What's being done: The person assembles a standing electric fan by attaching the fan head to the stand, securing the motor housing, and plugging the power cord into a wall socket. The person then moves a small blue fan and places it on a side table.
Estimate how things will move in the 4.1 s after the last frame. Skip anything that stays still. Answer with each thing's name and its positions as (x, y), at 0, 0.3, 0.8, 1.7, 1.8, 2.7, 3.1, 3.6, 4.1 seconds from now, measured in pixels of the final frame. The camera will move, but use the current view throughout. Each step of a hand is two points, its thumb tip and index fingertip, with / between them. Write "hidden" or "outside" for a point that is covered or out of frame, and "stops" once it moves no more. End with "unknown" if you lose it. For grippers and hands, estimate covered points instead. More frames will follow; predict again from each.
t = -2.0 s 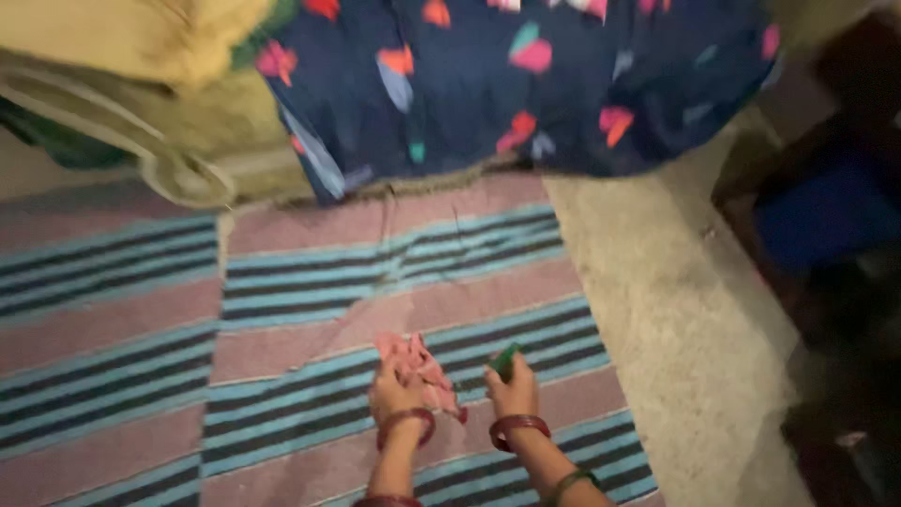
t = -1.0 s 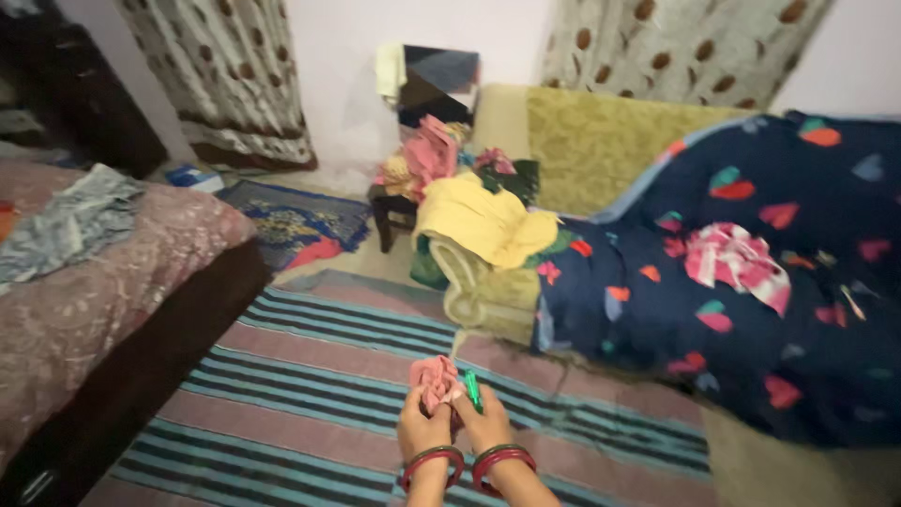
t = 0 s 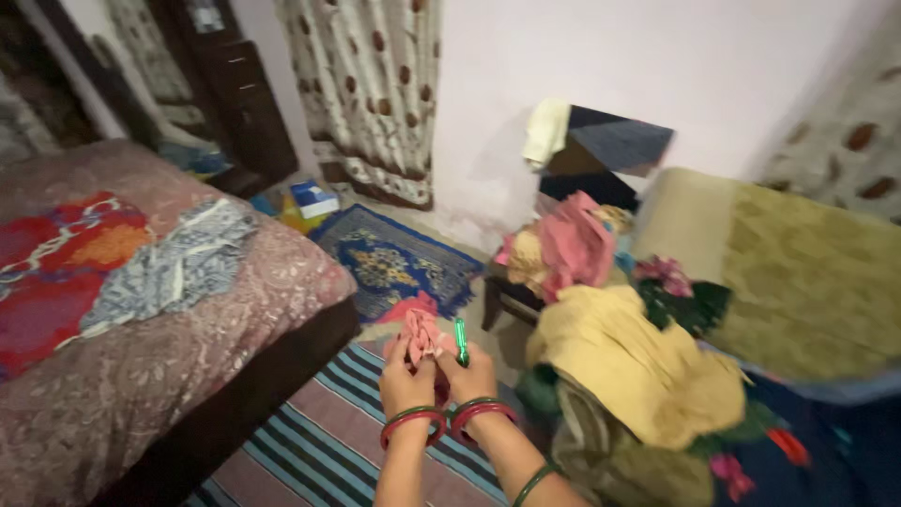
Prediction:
crumpled pink cloth: (424, 334) (391, 258) (392, 170) (351, 114) (344, 100) (314, 70) (311, 69) (310, 66) (313, 74)
small green tube: (460, 339) (420, 263) (393, 184) (368, 111) (362, 100) (330, 73) (325, 67) (324, 60) (334, 91)
left hand: (430, 356)/(409, 334) (392, 272)/(381, 253) (387, 172)/(386, 179) (348, 117)/(345, 118) (343, 107)/(340, 109) (320, 72)/(313, 71) stops
right hand: (440, 352)/(446, 360) (403, 273)/(405, 262) (398, 173)/(394, 179) (356, 115)/(357, 115) (352, 105)/(352, 103) (323, 77)/(323, 77) (318, 71)/(320, 73) (316, 60)/(319, 63) (336, 97)/(339, 91)

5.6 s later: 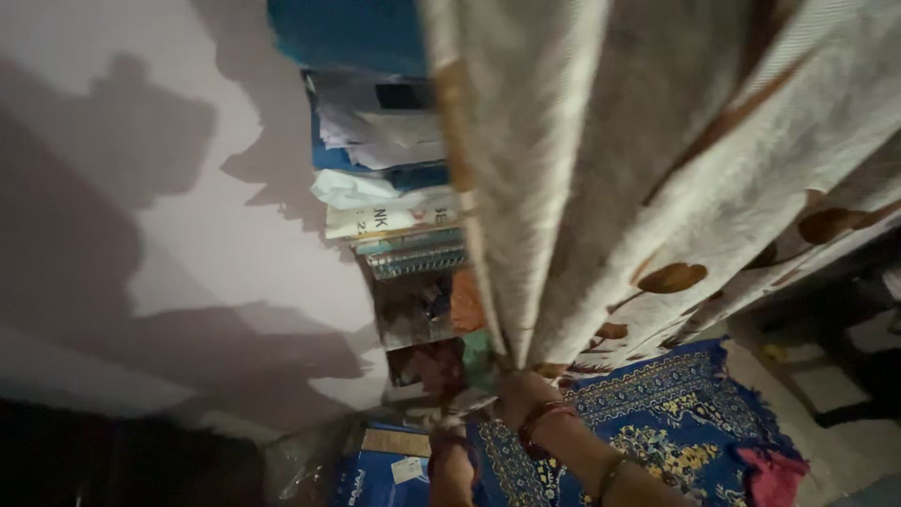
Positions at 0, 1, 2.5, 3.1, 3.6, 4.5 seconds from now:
small green tube: hidden (732, 469) outside outside outside hidden
white curtain with brown tulips: (633, 169) (567, 247) hidden hidden hidden hidden
left hand: (458, 409)/(461, 412) (686, 446)/(679, 431) outside outside outside unknown
right hand: (492, 402)/(497, 373) (726, 486)/(730, 490) outside outside outside unknown

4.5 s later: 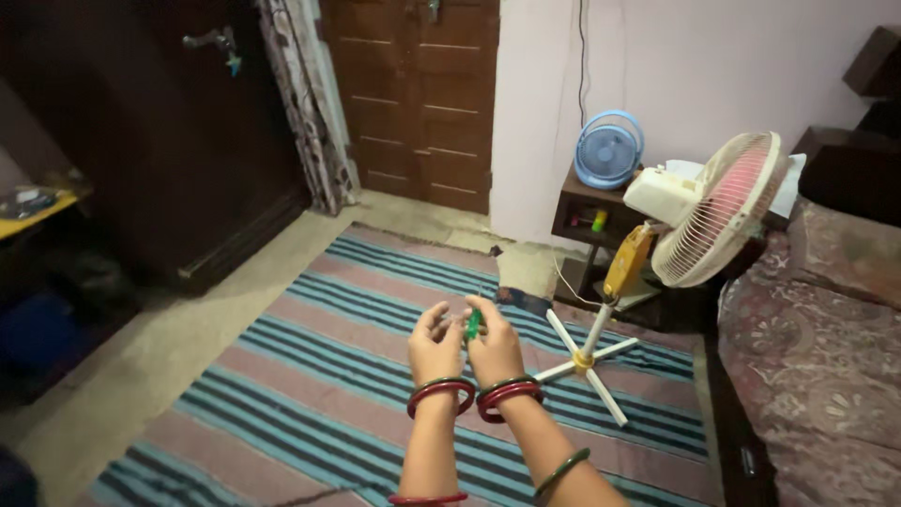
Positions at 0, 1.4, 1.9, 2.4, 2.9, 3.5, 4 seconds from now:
small green tube: (473, 324) (494, 179) (547, 183) (589, 186) hidden hidden hidden
left hand: (460, 320)/(447, 303) (488, 181)/(488, 178) (520, 165)/(522, 163) (576, 166)/(580, 165) (609, 183)/(614, 184) (612, 180)/(617, 181) (617, 149)/(622, 151)
right hand: (472, 324)/(469, 298) (491, 185)/(499, 173) (521, 156)/(525, 155) (586, 183)/(593, 182) (618, 219)/(622, 222) (622, 222)/(628, 228) (627, 179)/(633, 181)

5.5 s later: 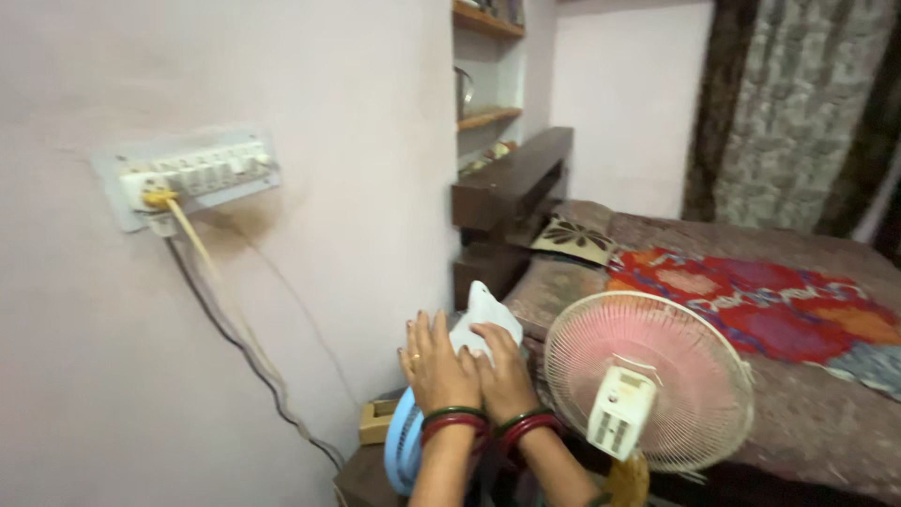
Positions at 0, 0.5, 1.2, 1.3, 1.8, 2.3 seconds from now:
left hand: (464, 349)/(438, 311) (323, 250)/(293, 207) (292, 166)/(250, 154) (288, 169)/(248, 146) (299, 179)/(248, 138) (421, 216)/(393, 176)
right hand: (479, 353)/(474, 327) (338, 268)/(323, 229) (303, 199)/(298, 173) (304, 200)/(299, 175) (314, 209)/(311, 185) (432, 246)/(437, 219)

